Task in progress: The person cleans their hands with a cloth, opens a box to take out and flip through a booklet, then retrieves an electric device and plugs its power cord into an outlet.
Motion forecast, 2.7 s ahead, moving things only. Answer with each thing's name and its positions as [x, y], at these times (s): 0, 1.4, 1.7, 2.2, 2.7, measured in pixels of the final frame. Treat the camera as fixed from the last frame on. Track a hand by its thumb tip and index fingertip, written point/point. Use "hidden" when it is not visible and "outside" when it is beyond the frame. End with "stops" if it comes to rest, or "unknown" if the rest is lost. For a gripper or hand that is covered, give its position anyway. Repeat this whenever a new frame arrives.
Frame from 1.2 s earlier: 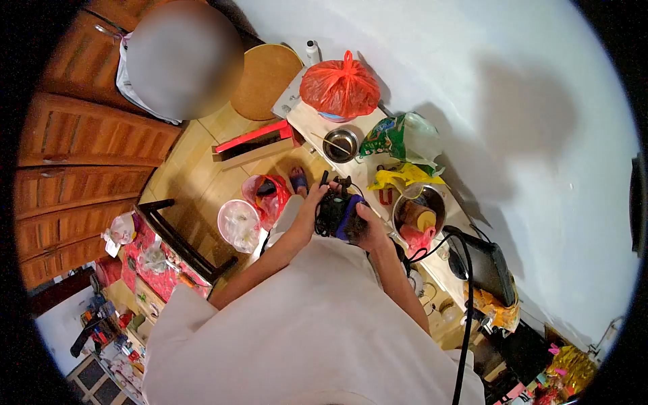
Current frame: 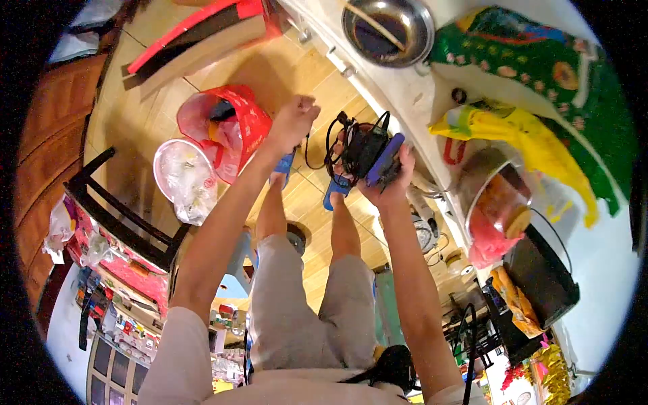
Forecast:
black corded device bundled with a purple brush: [369, 154] [310, 187] [322, 152] [325, 135] [289, 126]
white cabinet door: [361, 93] [352, 136] [355, 122] stops
white cabinet door: [301, 24] [301, 24] [301, 24] [296, 37] [240, 49]
left hand: [320, 105]/[312, 97] [302, 158]/[307, 157] [300, 88]/[291, 85] [324, 51]/[300, 37] [239, 71]/[226, 56]
right hand: [406, 144]/[358, 128] [326, 181]/[307, 166] [349, 146]/[323, 129] [352, 128]/[330, 113] [309, 112]/[288, 103]

